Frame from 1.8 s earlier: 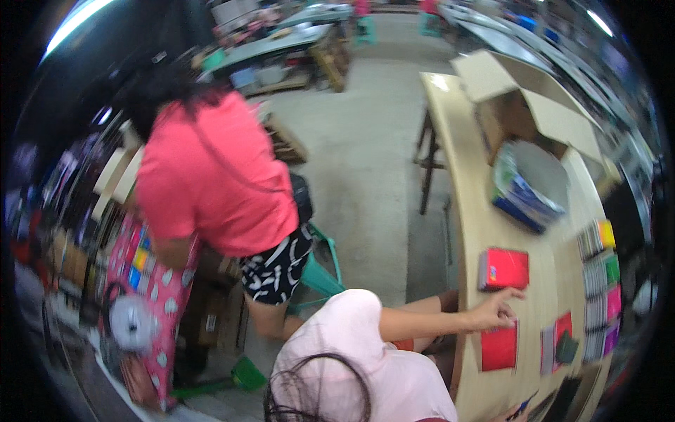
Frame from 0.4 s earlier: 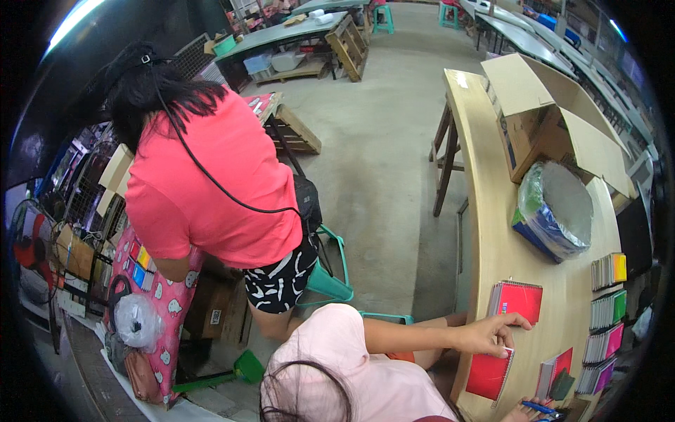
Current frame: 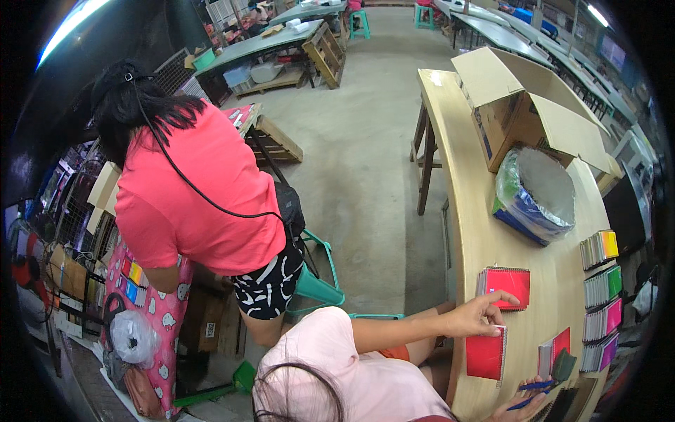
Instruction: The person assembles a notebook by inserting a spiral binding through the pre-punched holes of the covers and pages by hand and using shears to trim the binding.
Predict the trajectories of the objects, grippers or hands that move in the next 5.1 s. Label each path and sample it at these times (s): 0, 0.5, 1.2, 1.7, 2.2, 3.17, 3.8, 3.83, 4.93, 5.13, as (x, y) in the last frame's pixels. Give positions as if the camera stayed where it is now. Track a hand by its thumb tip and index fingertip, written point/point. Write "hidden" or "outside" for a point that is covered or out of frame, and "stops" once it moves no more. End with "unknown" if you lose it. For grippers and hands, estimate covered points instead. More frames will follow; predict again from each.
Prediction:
red spiral notebook: (485, 353) (494, 350) (496, 355) (497, 360) (497, 360) (497, 360) (496, 361) (496, 361) (501, 345) (496, 345)
blue-handled shears: (533, 392) (546, 359) (536, 337) (536, 341) (535, 342) (532, 341) (532, 341) (532, 341) (536, 338) (539, 342)
left hand: (498, 336)/(517, 304) (508, 329)/(525, 297) (514, 333)/(530, 304) (515, 338)/(530, 309) (514, 338)/(528, 308) (513, 339)/(526, 309) (511, 339)/(525, 310) (511, 339)/(525, 310) (506, 323)/(518, 290) (505, 322)/(518, 290)
right hand: (537, 387)/(542, 382) (535, 359)/(551, 345) (516, 342)/(535, 330) (517, 345)/(535, 333) (516, 346)/(534, 334) (514, 345)/(531, 334) (514, 345)/(531, 334) (514, 345)/(531, 334) (521, 344)/(539, 334) (530, 350)/(548, 335)

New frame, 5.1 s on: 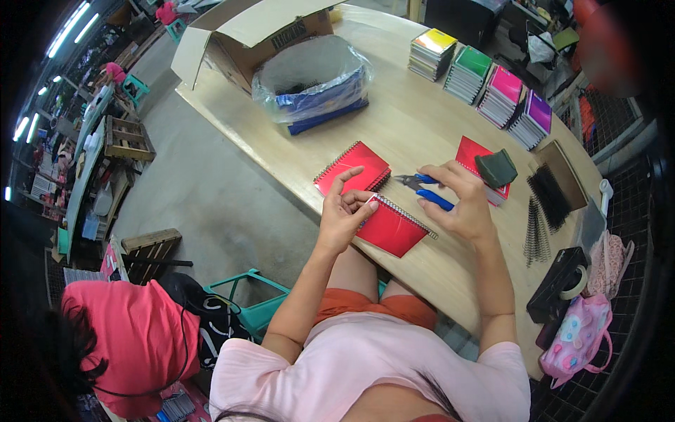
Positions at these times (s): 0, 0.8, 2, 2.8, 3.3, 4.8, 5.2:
red spiral notebook: (392, 226) (398, 239) (421, 248) (400, 249) (399, 249) (334, 93) (345, 94)
blue-handled shears: (424, 187) (418, 197) (453, 240) (432, 209) (440, 210) (471, 220) (486, 241)
left hand: (376, 203)/(359, 168) (386, 214)/(370, 174) (424, 227)/(425, 209) (395, 213)/(407, 187) (398, 212)/(402, 191) (300, 61)/(293, 51) (312, 66)/(315, 61)
right hand: (422, 202)/(427, 172) (426, 200)/(412, 188) (432, 244)/(445, 231) (436, 212)/(440, 190) (442, 215)/(445, 203) (459, 232)/(467, 204) (476, 248)/(492, 224)

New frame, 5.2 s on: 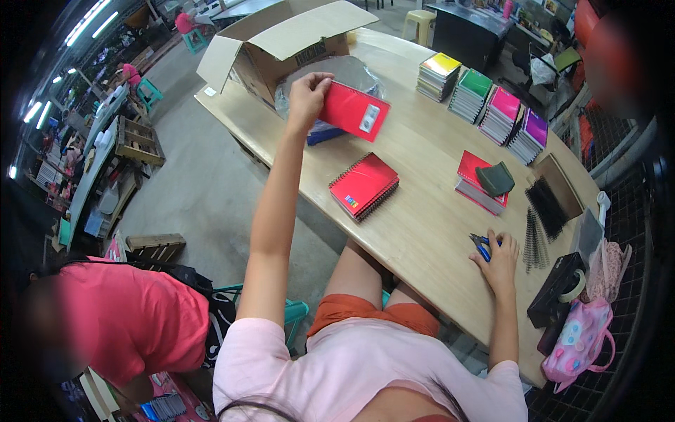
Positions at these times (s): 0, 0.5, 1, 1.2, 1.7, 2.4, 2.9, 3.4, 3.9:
red spiral notebook: (351, 110) (407, 199) (364, 177) (358, 177) (363, 171) (369, 163) (377, 160) (371, 165) (378, 156)
stack of red spiral notebooks: (364, 187) (364, 187) (364, 187) (364, 187) (364, 184) (364, 179) (373, 174) (370, 176) (377, 165)
left hand: (323, 83)/(325, 79) (417, 316)/(425, 272) outside outside (284, 409)/(268, 379) (365, 145)/(368, 151) (329, 152)/(320, 150) (341, 169)/(325, 182) unknown
right hand: (472, 253)/(488, 229) (428, 188)/(432, 172) (387, 160)/(392, 154) (383, 160)/(388, 154) (383, 155)/(386, 149) (390, 152)/(414, 150) (403, 143)/(411, 139) (389, 135)/(377, 150) (388, 138)/(379, 151)

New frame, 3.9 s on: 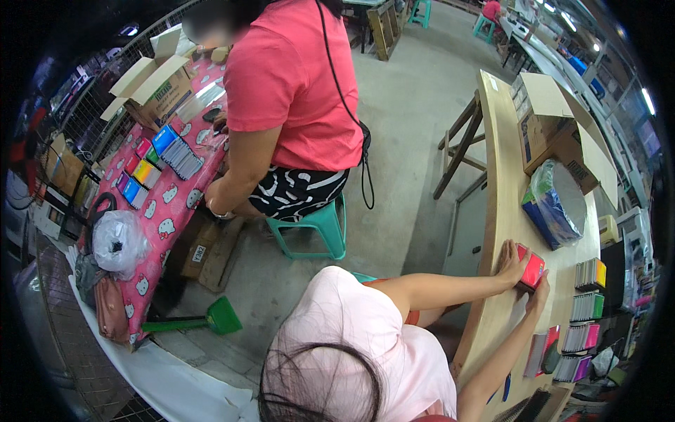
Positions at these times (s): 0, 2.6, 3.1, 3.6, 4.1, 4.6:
red spiral notebook: (530, 267) (501, 256) stops
stack of red spiral notebooks: (526, 270) (496, 258) stops

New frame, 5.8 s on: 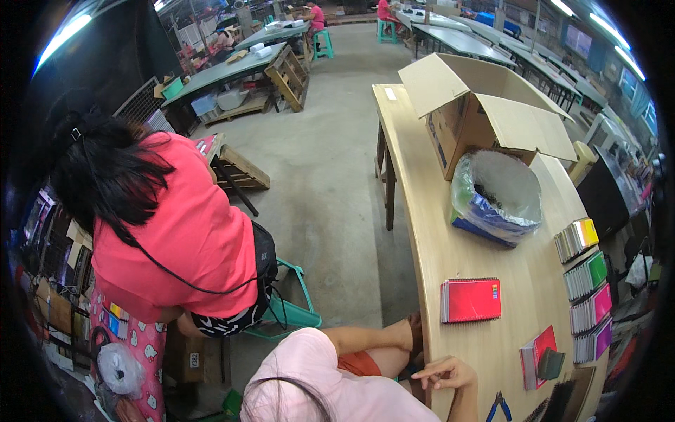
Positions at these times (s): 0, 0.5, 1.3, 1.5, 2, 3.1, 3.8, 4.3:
blue-handled shears: (499, 406) (499, 406) (503, 405) outside stops
dark green block: (551, 364) (551, 364) (551, 364) (551, 364) (548, 340) (565, 357) stops
red notebook with punched pages: hidden hidden hidden hidden hidden (543, 350) (487, 395) (487, 392)
left hand: (413, 343)/(420, 335) (403, 309)/(400, 295) (545, 325)/(547, 306) (565, 295)/(554, 308) (521, 387)/(520, 375) (545, 339)/(543, 325) (476, 381)/(498, 382) (484, 384)/(494, 381)
right hand: (430, 390)/(417, 376) (420, 386)/(408, 370) (494, 405)/(505, 398) (533, 390)/(520, 378) (546, 347)/(549, 335) (572, 358)/(576, 360) (500, 408)/(517, 400) (497, 407)/(492, 402)

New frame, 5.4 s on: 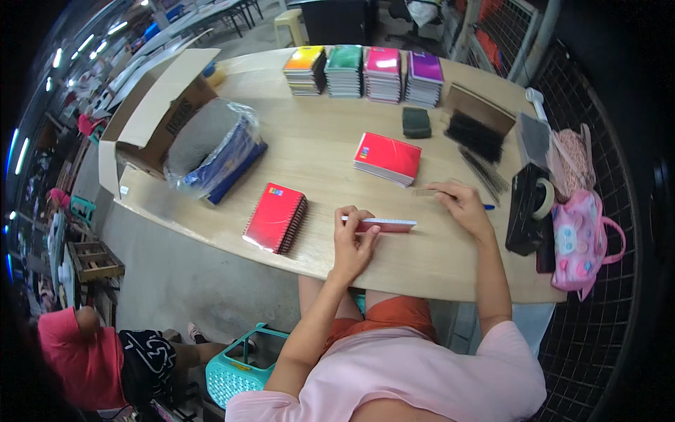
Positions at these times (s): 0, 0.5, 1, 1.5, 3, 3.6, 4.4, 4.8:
dark green block: (417, 122) (417, 122) (417, 122) (417, 122) (416, 122) (414, 217) (402, 214) (401, 208)
black spiral coil: (430, 192) (434, 216) (428, 218) (421, 216) (417, 213) (417, 224) stops
left hand: (372, 224)/(369, 219) (375, 221)/(367, 216) (376, 221)/(367, 214) (377, 219)/(368, 212) (385, 215)/(373, 207) (392, 222)/(375, 211) stops
right hand: (441, 193)/(432, 180) (427, 215)/(419, 209) (420, 224)/(420, 217) (413, 218)/(416, 213) (428, 138)/(416, 120) (440, 203)/(419, 200) (416, 207)/(409, 201) (408, 202)/(404, 197)

